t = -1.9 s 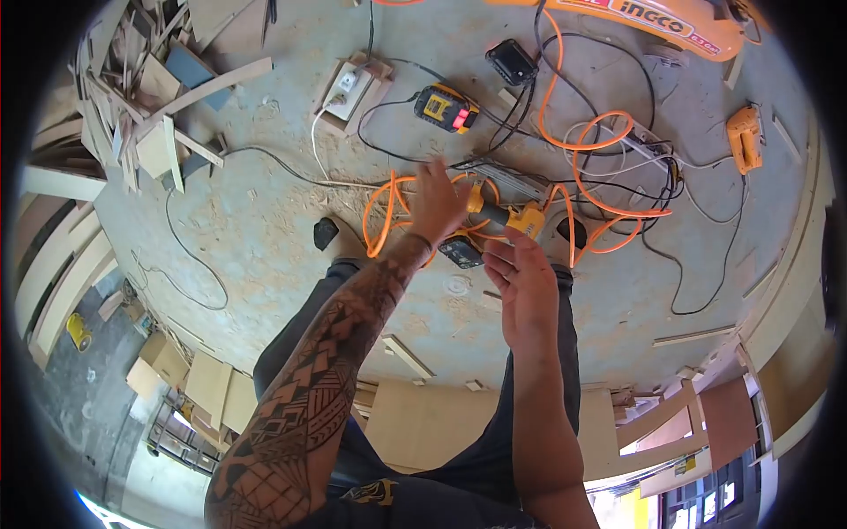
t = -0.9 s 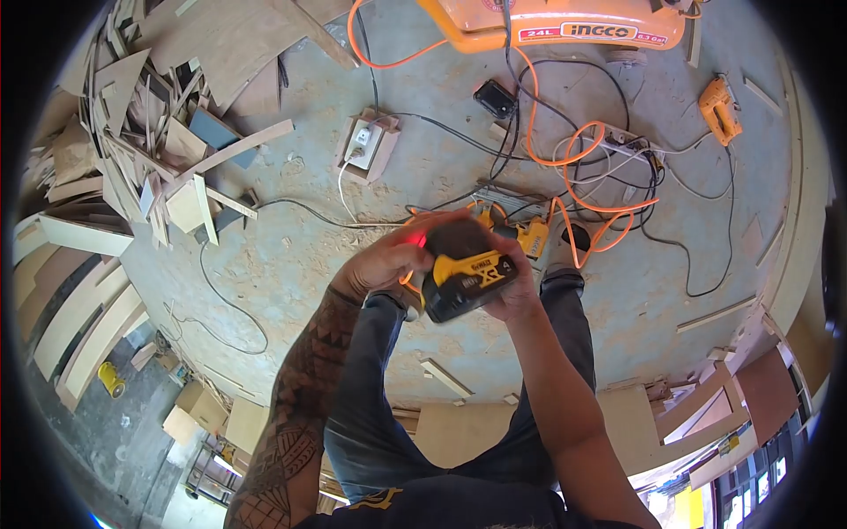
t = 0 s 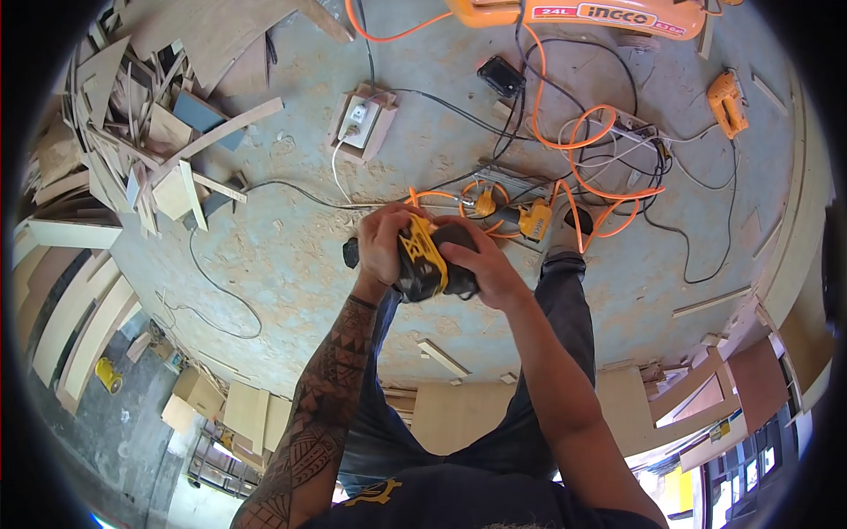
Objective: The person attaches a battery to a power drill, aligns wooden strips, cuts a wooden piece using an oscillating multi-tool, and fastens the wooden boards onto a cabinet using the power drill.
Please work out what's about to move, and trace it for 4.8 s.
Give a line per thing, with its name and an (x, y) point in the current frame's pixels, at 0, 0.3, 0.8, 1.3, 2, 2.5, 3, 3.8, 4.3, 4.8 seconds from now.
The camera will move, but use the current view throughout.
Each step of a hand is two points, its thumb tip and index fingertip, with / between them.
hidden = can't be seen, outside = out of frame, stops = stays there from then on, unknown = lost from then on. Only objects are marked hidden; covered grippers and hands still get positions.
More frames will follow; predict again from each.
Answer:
yellow and black DeWalt battery: (417, 261) (348, 223) (353, 219) (356, 226) hidden hidden hidden hidden (357, 221) (350, 232)
yellow and black DeWalt battery: (482, 254) (482, 254) (482, 254) (490, 253) (479, 239) (481, 233) (485, 248) (430, 146) (432, 139) (432, 139)
black battery charger: (454, 258) (451, 256) (569, 207) (584, 214) (523, 230) (537, 224) (531, 219) (424, 155) (434, 142) hidden
left hand: (394, 213)/(413, 215) (315, 205)/(328, 207) (337, 215)/(333, 219) (483, 259)/(477, 235) (452, 226)/(462, 193) (458, 227)/(464, 190) (454, 246)/(465, 211) (412, 146)/(413, 146) (356, 215)/(343, 206) (363, 249)/(336, 238)
right hand: (442, 248)/(435, 225) (468, 249)/(455, 219) (610, 211)/(575, 177) (616, 213)/(600, 195) (525, 211)/(501, 201) (534, 208)/(510, 196) (523, 205)/(494, 201) (537, 189)/(515, 191) (514, 195)/(492, 197) (500, 211)/(488, 211)

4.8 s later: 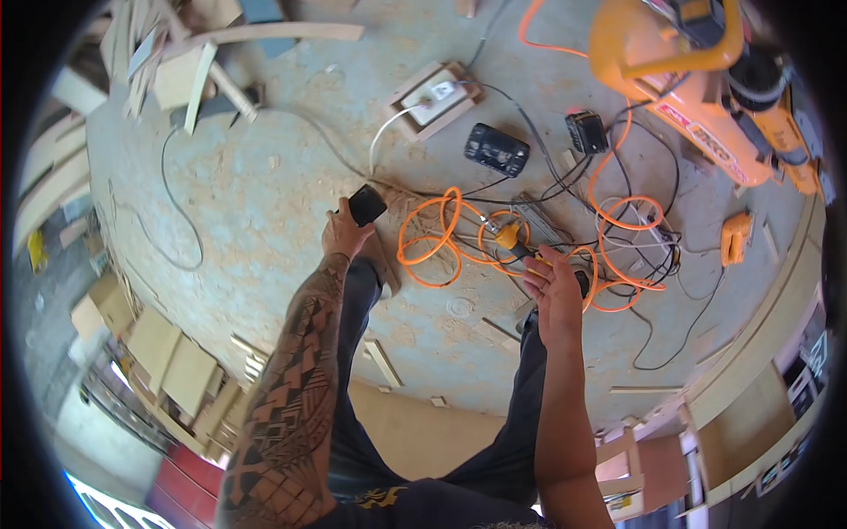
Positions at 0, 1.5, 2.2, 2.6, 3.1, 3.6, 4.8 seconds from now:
yellow and black DeWalt battery: (367, 204) (322, 455) (292, 512) hidden hidden hidden hidden
left hand: (368, 227)/(344, 203) (327, 464)/(332, 460) (288, 489)/(297, 478) unknown
right hand: (561, 258)/(540, 250) outside outside/(527, 526) outside unknown

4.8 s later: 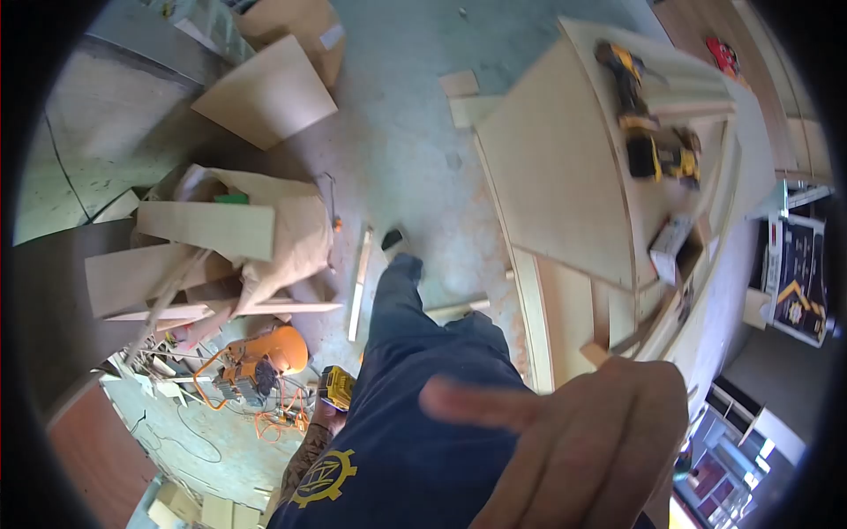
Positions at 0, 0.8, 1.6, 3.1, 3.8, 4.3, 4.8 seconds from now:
yellow and black DeWalt battery: (336, 387) (314, 204) outside outside outside outside outside
cordless power drill: (625, 79) (625, 79) (625, 79) outside outside outside outside
left hand: (314, 379)/(335, 376) (281, 166)/(310, 162) outside outside outside outside outside
right hand: outside outside (470, 18)/(474, 35) outside outside outside outside

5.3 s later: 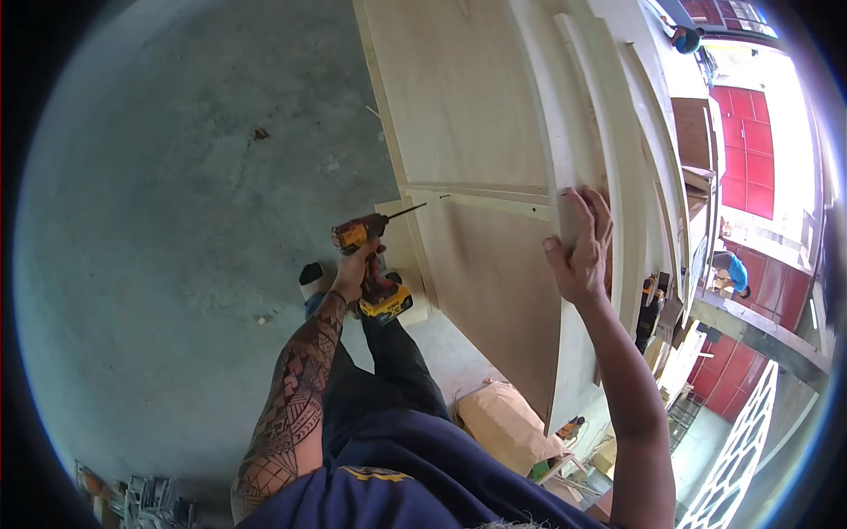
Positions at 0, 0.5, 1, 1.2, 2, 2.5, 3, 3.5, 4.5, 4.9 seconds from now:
cordless power drill: (363, 245) (373, 235) stops
left hand: (377, 240)/(381, 249) (387, 231)/(392, 242) stops

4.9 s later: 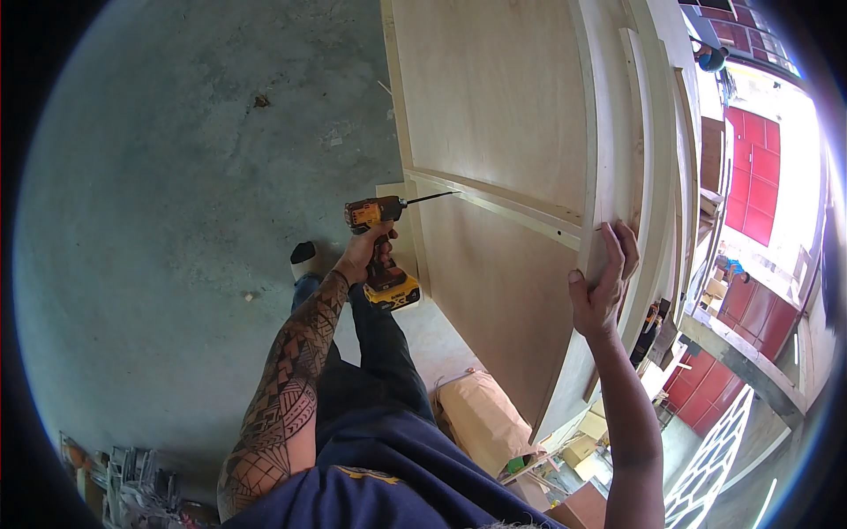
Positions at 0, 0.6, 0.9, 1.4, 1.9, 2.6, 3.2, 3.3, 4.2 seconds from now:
yellow and black DeWalt battery: (393, 292) (394, 293) (392, 293) (392, 292) (389, 294) (388, 306) (378, 319) (378, 317) (395, 293)
cordless power drill: (376, 225) (375, 226) (376, 225) (376, 224) (377, 226) (369, 242) (352, 262) (354, 259) (369, 230)
small black screw: (457, 192) (457, 192) (456, 192) (455, 193) (456, 196) (444, 207) (427, 220) (431, 219) hidden
left hand: (390, 224)/(392, 237) (391, 225)/(392, 237) (391, 226)/(393, 237) (392, 226)/(393, 238) (392, 227)/(392, 239) (383, 245)/(388, 254) (368, 263)/(372, 268) (370, 262)/(373, 266) (381, 234)/(387, 242)
right hand: (576, 275)/(607, 228) (576, 273)/(607, 228) (576, 274)/(606, 227) (576, 275)/(608, 228) (577, 275)/(608, 228) (504, 291)/(522, 270) (435, 214)/(430, 212) (438, 214)/(433, 211) (447, 194)/(443, 190)

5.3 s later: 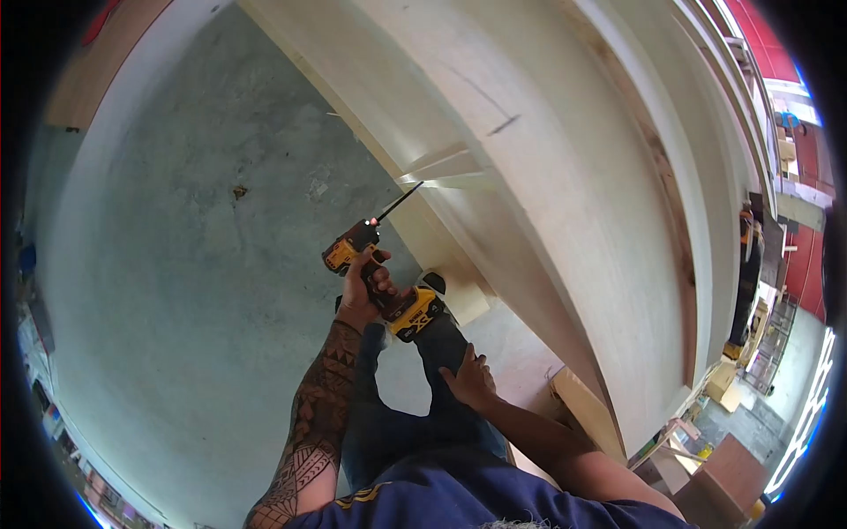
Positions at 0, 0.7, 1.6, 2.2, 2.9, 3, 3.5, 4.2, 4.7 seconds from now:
yellow and black DeWalt battery: (416, 315) (361, 475) (720, 281) (715, 265) (735, 284) (735, 284) outside hidden hidden
cordless power drill: (356, 257) (255, 476) (812, 285) (806, 267) (819, 286) (819, 285) hidden hidden hidden
flat plywood strip: (682, 179) (682, 179) (682, 179) (682, 179) (682, 179) (682, 179) (653, 149) (604, 140) (673, 228)
left hand: (368, 249)/(385, 256) (264, 421)/(295, 402) (768, 255)/(773, 188) (752, 228)/(749, 176) (772, 239)/(764, 208) (771, 238)/(755, 228) unknown
right hand: (444, 372)/(475, 346) (456, 425)/(455, 412) (697, 378)/(696, 372) (753, 224)/(752, 218) (779, 265)/(785, 254) (751, 313)/(764, 296) (694, 346)/(708, 330) (697, 348)/(711, 341) (680, 381)/(708, 366)

